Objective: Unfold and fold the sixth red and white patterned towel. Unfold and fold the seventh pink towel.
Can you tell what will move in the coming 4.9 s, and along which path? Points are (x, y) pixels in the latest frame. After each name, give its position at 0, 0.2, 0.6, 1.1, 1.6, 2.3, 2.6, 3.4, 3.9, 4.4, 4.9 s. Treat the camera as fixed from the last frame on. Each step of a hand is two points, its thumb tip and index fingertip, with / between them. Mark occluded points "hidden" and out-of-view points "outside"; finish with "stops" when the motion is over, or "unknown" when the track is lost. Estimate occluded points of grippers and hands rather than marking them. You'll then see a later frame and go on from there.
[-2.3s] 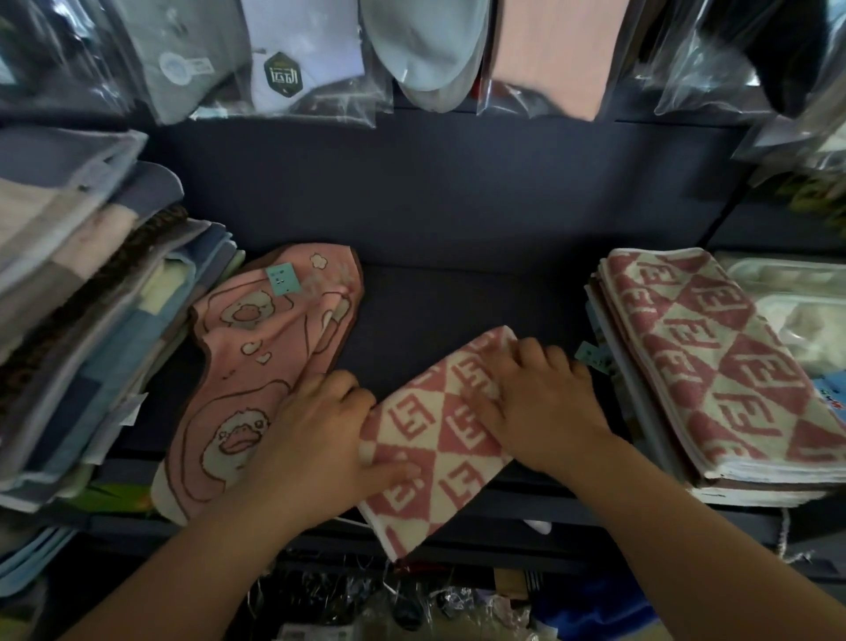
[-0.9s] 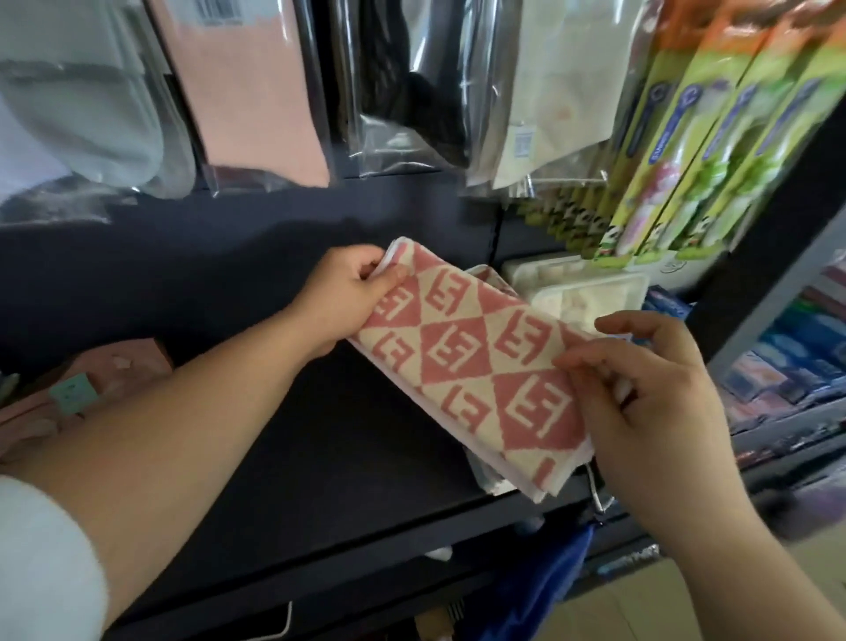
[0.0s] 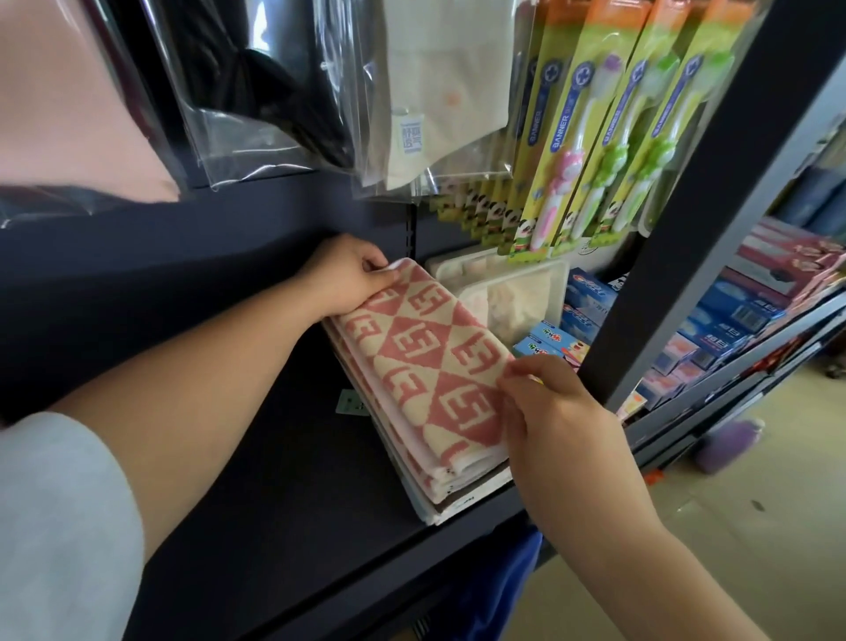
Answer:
red and white patterned towel: (426, 363) (429, 364) (418, 358) (401, 347) (367, 388) stops
left hand: (400, 272)/(389, 280) (392, 276)/(377, 269) (414, 313)/(422, 274) (340, 338)/(336, 288) outside outside outside outside outside outside outside
right hand: (517, 423)/(502, 402) (517, 404)/(507, 372) (408, 419)/(413, 351) (373, 431)/(384, 348) (53, 604)/(56, 542) (168, 570)/(155, 526) (248, 494)/(243, 481) (254, 368)/(236, 389) (266, 336)/(266, 329) (138, 566)/(149, 476) (166, 555)/(181, 461)

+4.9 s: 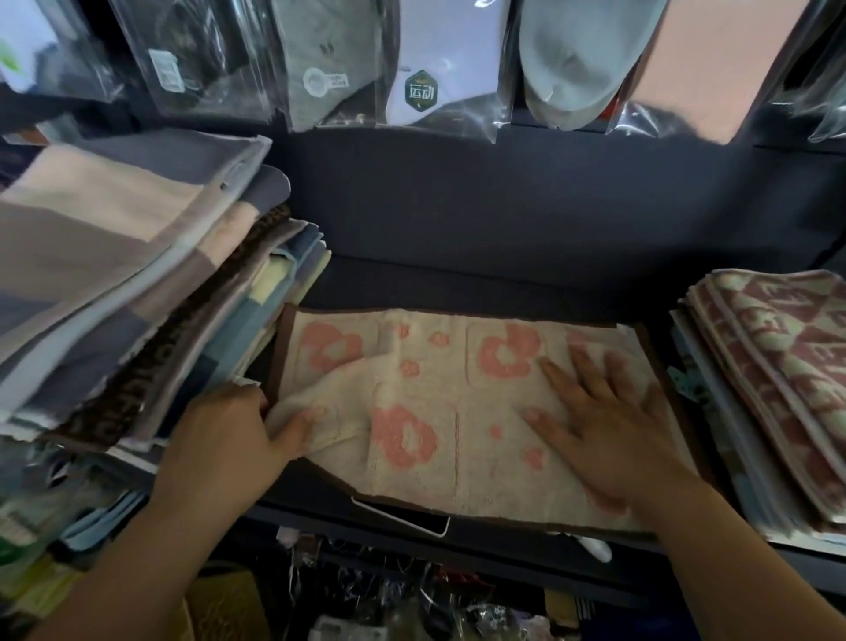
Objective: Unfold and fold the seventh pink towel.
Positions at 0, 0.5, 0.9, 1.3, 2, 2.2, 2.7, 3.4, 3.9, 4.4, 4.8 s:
pink duck towel: (463, 412) (468, 416) (454, 421) (449, 406) (511, 372) (540, 389) (500, 408) (468, 386) (551, 373) (534, 399) (530, 407)
left hand: (312, 416)/(260, 437) (293, 367)/(289, 350) (291, 419)/(259, 371) (258, 415)/(269, 402) (568, 396)/(595, 367) (593, 422)/(584, 383) (445, 391)/(429, 339) (484, 483)/(473, 458) (555, 438)/(541, 444) (615, 530)/(564, 497) (499, 394)/(470, 338)
right hand: (534, 407)/(549, 350) (446, 415)/(447, 353) (398, 385)/(404, 333) (341, 404)/(352, 341) (591, 349)/(565, 342) (586, 358)/(575, 338) (522, 359)/(520, 349) (488, 334)/(479, 323) (584, 295)/(566, 290) (575, 364)/(576, 340) (515, 384)/(533, 332)

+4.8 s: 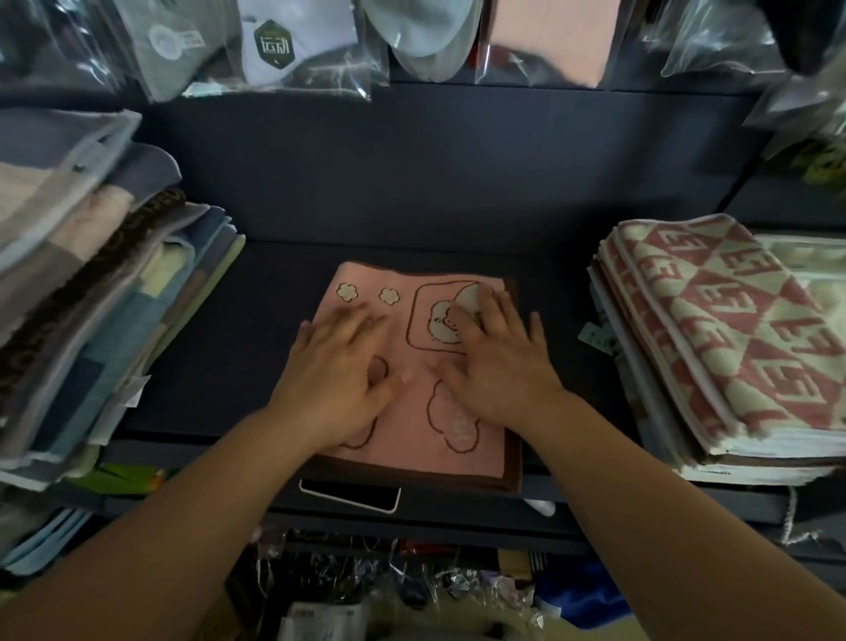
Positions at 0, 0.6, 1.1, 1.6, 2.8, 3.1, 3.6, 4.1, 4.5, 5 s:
pink duck towel: (412, 377) (396, 384) (399, 387) (389, 385) (461, 388) (464, 387) (463, 395) (424, 419) (432, 438) (448, 352)
left hand: (409, 367)/(386, 313) (342, 358)/(299, 353) (346, 363)/(346, 347) (346, 325)/(348, 282) (466, 338)/(473, 306) (488, 375)/(472, 306) (497, 455)/(449, 337) (389, 428)/(352, 370) (355, 462)/(332, 441) (352, 290)/(354, 264)
right hand: (432, 355)/(452, 301) (401, 388)/(421, 322) (401, 397)/(423, 324) (399, 355)/(408, 312) (495, 344)/(505, 321) (504, 354)/(501, 350) (464, 322)/(448, 296) (472, 343)/(518, 332) (479, 387)/(473, 336) (535, 338)/(559, 314)

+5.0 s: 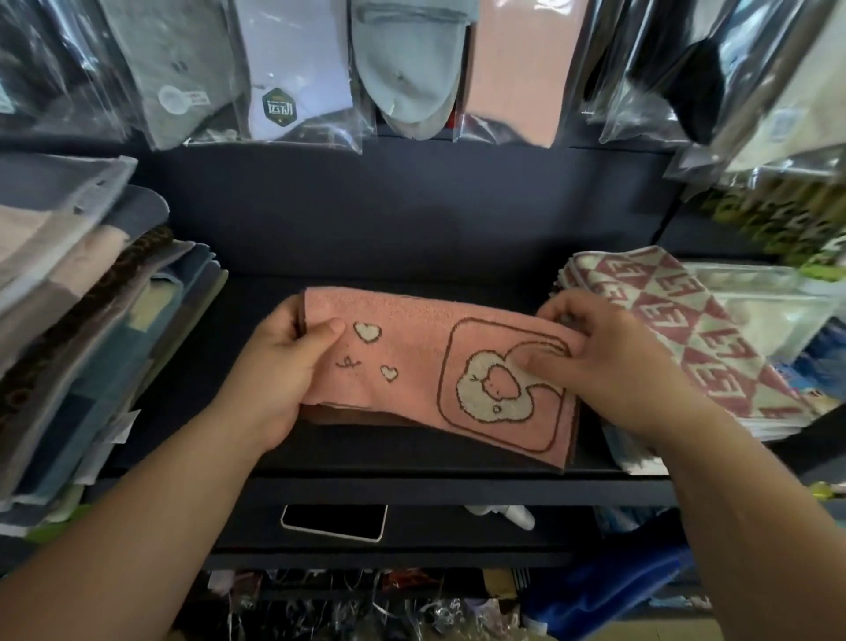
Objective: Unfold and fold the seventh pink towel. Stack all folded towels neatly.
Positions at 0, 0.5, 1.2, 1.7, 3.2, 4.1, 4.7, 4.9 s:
red and white patterned towel: (681, 324) (681, 324) (681, 324) (681, 324) (378, 382) hidden hidden hidden
pink duck towel: (436, 370) (630, 349) (692, 333) (676, 328) (367, 311) (260, 320) (224, 280) (217, 279)
stack of folded towels: (701, 410) (701, 410) (701, 410) (707, 398) (381, 392) (235, 444) (183, 397) (168, 395)
left hand: (345, 318)/(346, 295) (545, 262)/(551, 260) (627, 255)/(623, 247) (610, 263)/(588, 269) (298, 296)/(276, 251) (203, 378)/(177, 325) (187, 335)/(162, 298) (228, 421)/(135, 317)
right hand: (512, 353)/(531, 332) (785, 367)/(775, 380) (771, 409)/(763, 365) (772, 400)/(762, 361) (468, 287)/(516, 242) (287, 330)/(337, 268) (236, 316)/(277, 259) (242, 309)/(281, 259)

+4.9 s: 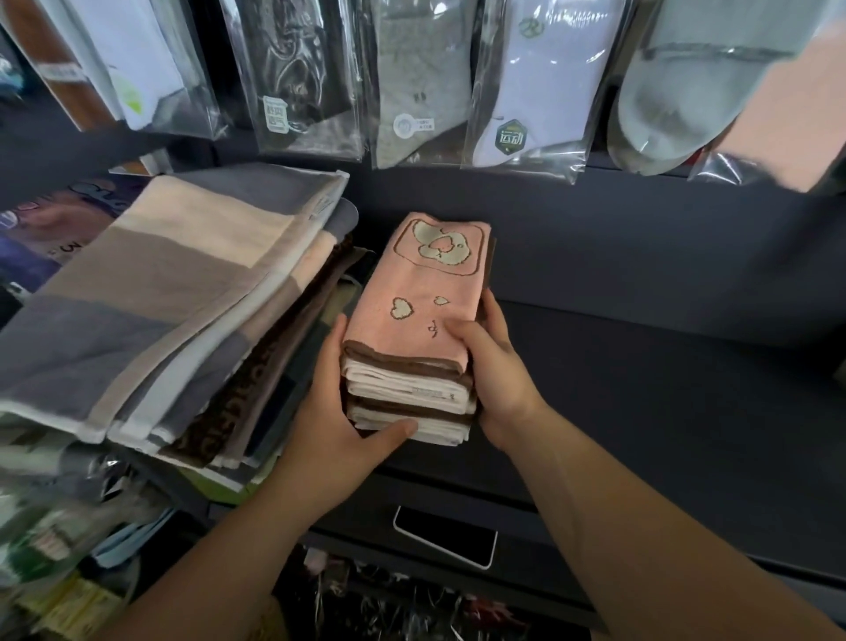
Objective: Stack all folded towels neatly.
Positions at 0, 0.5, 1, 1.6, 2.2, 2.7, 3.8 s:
pink duck towel: (423, 291) (424, 282) (421, 283) (406, 280) (418, 285) stops
stack of folded towels: (410, 399) (403, 385) (405, 391) (382, 379) (391, 384) (396, 386) (406, 384)
left hand: (417, 427)/(355, 317) (393, 387)/(374, 295) (367, 324)/(361, 295) (389, 410)/(331, 305) (386, 413)/(356, 339) (362, 340)/(338, 283) (369, 311)/(369, 273)
right hand: (441, 322)/(471, 277) (415, 340)/(464, 288) (443, 292)/(471, 271) (381, 417)/(383, 327) (403, 406)/(411, 319) (438, 328)/(460, 275) (451, 272)/(479, 237)

